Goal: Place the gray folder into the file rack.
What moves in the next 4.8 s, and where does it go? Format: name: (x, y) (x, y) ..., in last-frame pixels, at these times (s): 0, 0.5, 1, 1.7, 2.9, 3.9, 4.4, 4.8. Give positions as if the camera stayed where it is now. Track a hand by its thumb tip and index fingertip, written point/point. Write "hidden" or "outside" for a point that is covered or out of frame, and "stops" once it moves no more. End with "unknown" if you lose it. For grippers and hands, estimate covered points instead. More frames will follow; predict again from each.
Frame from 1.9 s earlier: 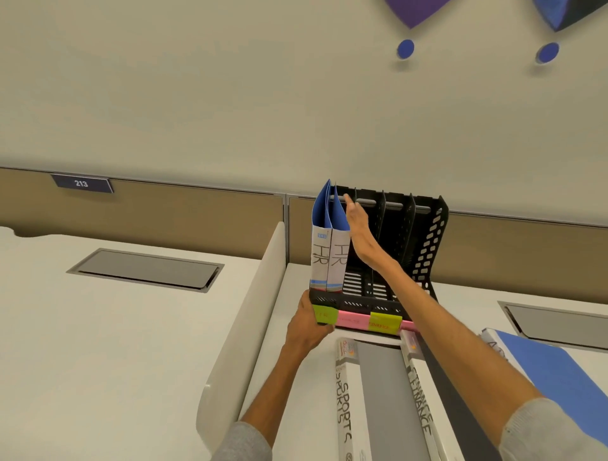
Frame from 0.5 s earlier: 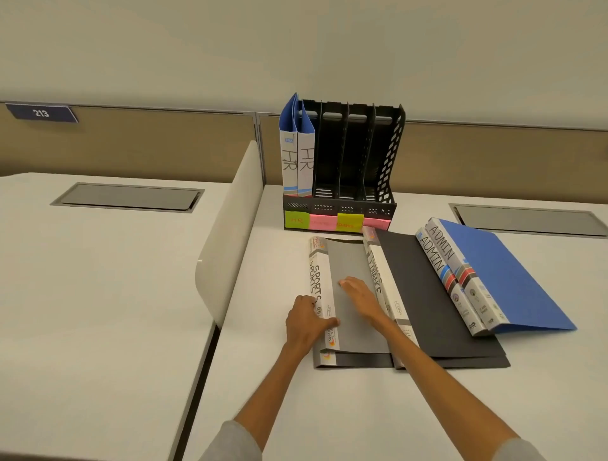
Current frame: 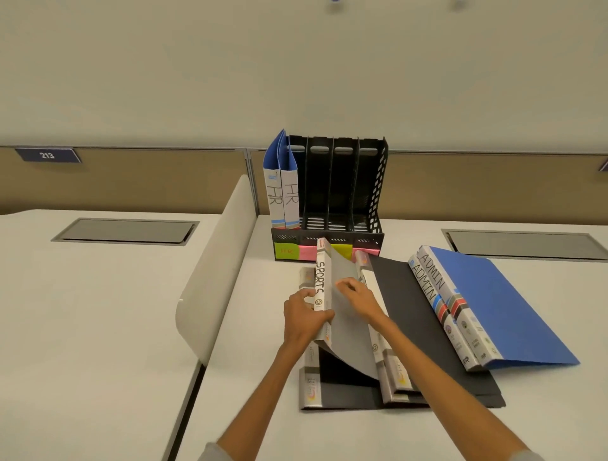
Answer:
gray SPORTS folder: (342, 306) (342, 269) (338, 226) (327, 166) (318, 178) (321, 170) (311, 187) (306, 194)
left hand: (334, 316)/(319, 295) (348, 273)/(334, 251) (361, 261)/(342, 225) (337, 216)/(318, 199) (322, 227)/(309, 223) (317, 220)/(306, 216) (309, 221)/(302, 221) (305, 239)/(293, 235)
right hand: (338, 284)/(336, 285) (346, 213)/(340, 211) (333, 145)/(334, 130) (323, 97)/(326, 83) (313, 120)/(315, 108) (318, 123)/(325, 110) (304, 152)/(310, 140) (304, 168)/(300, 161)

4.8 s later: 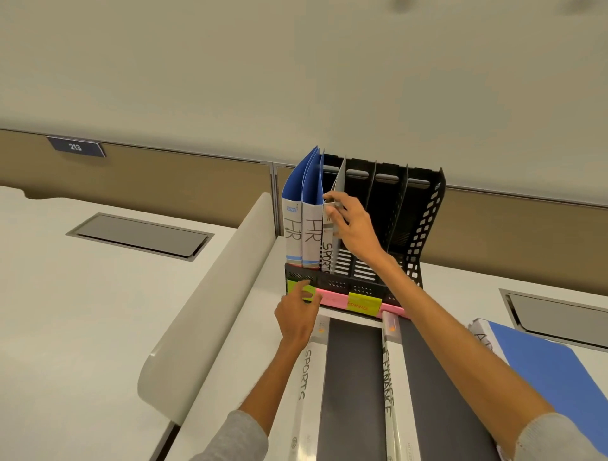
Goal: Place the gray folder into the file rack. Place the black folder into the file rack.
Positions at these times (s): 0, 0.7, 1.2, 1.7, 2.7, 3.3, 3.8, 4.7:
black SPORTS folder: (347, 394) (347, 394) (345, 401) (347, 404) (369, 291) (366, 200) (367, 181) (348, 189)
left hand: (320, 289)/(307, 279) (306, 377)/(285, 365) (328, 437)/(298, 418) (327, 425)/(305, 403) (385, 356)/(360, 310) (370, 271)/(351, 233) (369, 240)/(348, 208) (340, 272)/(320, 286)
right hand: (330, 206)/(327, 195) (344, 335)/(347, 319) (340, 409)/(341, 387) (341, 399)/(339, 386) (395, 180)/(399, 170) (410, 85)/(416, 68) (400, 87)/(407, 72) (355, 122)/(365, 111)

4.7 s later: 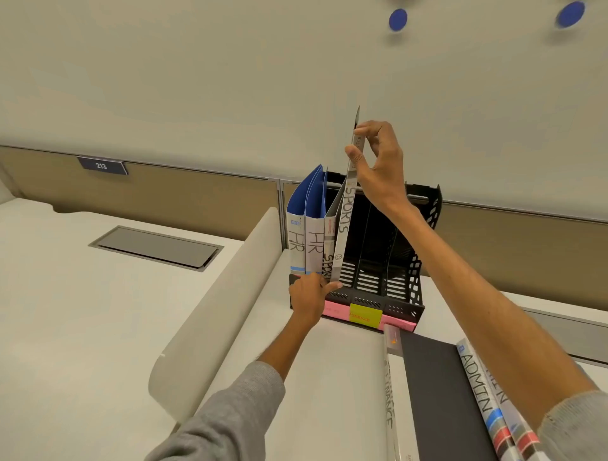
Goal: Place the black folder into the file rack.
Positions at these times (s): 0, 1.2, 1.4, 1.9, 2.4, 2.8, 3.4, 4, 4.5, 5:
black SPORTS folder: (348, 204) (336, 235) stops
black FINANCE folder: (432, 404) (432, 404) (432, 404) (432, 404) (432, 404) (433, 415) (430, 416) (435, 405) (438, 358) (435, 300)
left hand: (340, 282)/(322, 295) (345, 297)/(328, 296) (346, 303)/(329, 300) (352, 325)/(333, 318) (384, 379)/(357, 360) (417, 437)/(378, 412) (416, 458)/(392, 439) (437, 443)/(408, 406) (461, 405)/(437, 368) (450, 386)/(431, 344)
right hand: (349, 145)/(358, 135) (329, 203)/(332, 206) (334, 215)/(341, 195) (367, 266)/(371, 255) (410, 361)/(413, 348) (436, 423)/(438, 404) (440, 442)/(438, 414) (448, 416)/(445, 399) (472, 334)/(464, 335) (481, 235)/(512, 203)

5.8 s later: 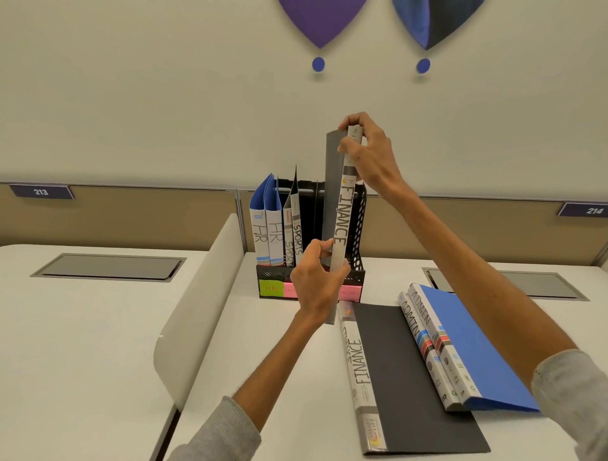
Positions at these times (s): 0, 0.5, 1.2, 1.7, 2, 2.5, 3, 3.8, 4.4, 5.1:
black FINANCE folder: (339, 217) (313, 213) (312, 213) (308, 211) (308, 207) (319, 190) (322, 202) (323, 198) (321, 199) (319, 221)
left hand: (349, 260)/(331, 245) (325, 260)/(306, 249) (315, 280)/(298, 260) (309, 274)/(298, 252) (310, 268)/(300, 253) (322, 258)/(317, 248) (318, 268)/(314, 263) (320, 252)/(313, 249) (323, 254)/(313, 258) (321, 263)/(310, 255)
right hand: (344, 143)/(341, 131) (317, 166)/(316, 152) (311, 158)/(313, 148) (308, 149)/(303, 148) (306, 150)/(301, 148) (319, 117)/(312, 123) (329, 135)/(320, 141) (316, 145)/(318, 141) (313, 154)/(314, 149) (310, 187)/(309, 178)

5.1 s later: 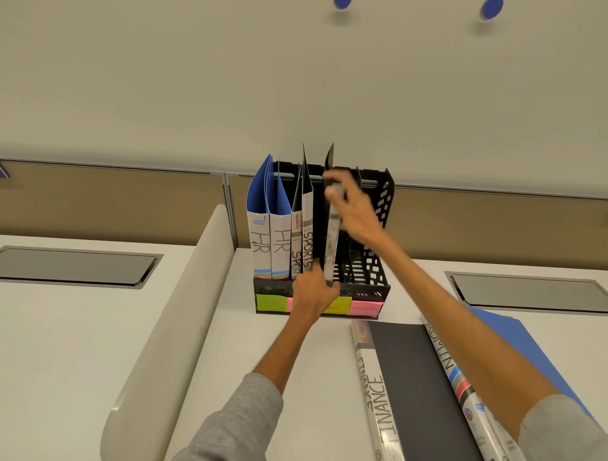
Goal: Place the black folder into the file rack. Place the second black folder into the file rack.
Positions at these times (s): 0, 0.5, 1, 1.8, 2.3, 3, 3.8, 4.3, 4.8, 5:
black FINANCE folder: (333, 221) (335, 228) (361, 234) stops
black FINANCE folder: (410, 392) (410, 392) (410, 392) (410, 392) (401, 402) (410, 380) (420, 235) (378, 216) (357, 215) (354, 211)
left hand: (336, 279)/(321, 267) (336, 292)/(324, 271) (332, 333)/(322, 317) (383, 410)/(362, 394) (409, 440)/(377, 422) (437, 398)/(406, 366) (485, 323)/(467, 282) (428, 286)/(388, 243) (363, 302)/(346, 276) (358, 293)/(344, 274)
right hand: (331, 184)/(328, 170) (338, 212)/(352, 181) (364, 279)/(375, 253) (422, 386)/(417, 366) (430, 428)/(422, 399) (431, 369)/(426, 351) (472, 195)/(537, 109) (427, 181)/(469, 97) (392, 156)/(406, 123) (389, 150)/(399, 122)

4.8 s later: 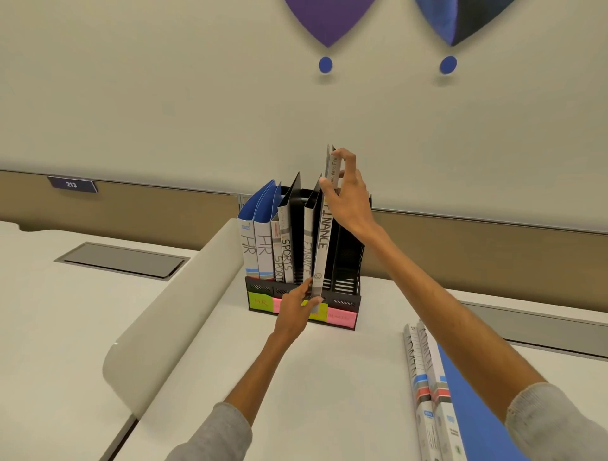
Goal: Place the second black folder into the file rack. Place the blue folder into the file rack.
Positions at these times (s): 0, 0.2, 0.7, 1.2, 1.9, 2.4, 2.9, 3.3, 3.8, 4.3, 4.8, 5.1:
black FINANCE folder: (325, 228) (324, 225) (326, 214) (318, 223) (315, 235) stops
blue ADMIN folder: (475, 409) (475, 409) (475, 409) (475, 409) (475, 409) (475, 409) (475, 409) (475, 409) (485, 412) (485, 408) (470, 403) (458, 385)
left hand: (321, 299)/(311, 278) (320, 293)/(312, 278) (319, 276)/(310, 284) (322, 279)/(303, 287) (321, 284)/(306, 285) (321, 306)/(307, 301) (344, 335)/(330, 326) (379, 373)/(364, 359) (445, 395)/(410, 385) (481, 440)/(436, 413) (459, 434)/(428, 417) (462, 420)/(426, 395)
right hand: (324, 177)/(336, 154) (327, 173)/(336, 154) (331, 171)/(341, 154) (317, 177)/(322, 168) (316, 224)/(318, 203) (353, 270)/(362, 245) (394, 322)/(398, 307) (450, 381)/(453, 368) (505, 429)/(533, 416) (528, 451)/(556, 448) (505, 457)/(528, 445) (492, 429)/(510, 414)

